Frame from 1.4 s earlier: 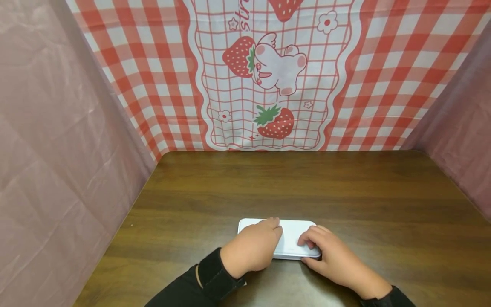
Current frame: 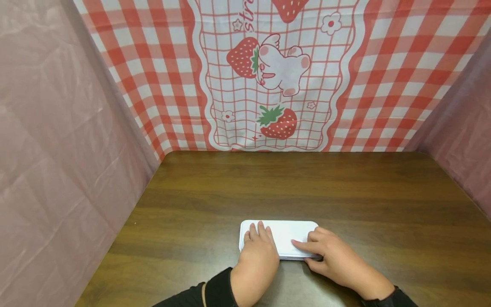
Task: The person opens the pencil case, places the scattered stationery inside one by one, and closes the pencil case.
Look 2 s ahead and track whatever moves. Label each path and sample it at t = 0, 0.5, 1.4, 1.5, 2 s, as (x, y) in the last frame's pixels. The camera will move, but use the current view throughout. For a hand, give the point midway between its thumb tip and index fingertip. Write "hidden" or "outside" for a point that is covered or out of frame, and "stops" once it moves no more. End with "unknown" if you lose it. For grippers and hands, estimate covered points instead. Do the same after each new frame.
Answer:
left hand: (273, 236) (274, 237) (271, 235) (271, 235) (264, 240)
right hand: (301, 248) (301, 250) (301, 249) (301, 249) (310, 236)

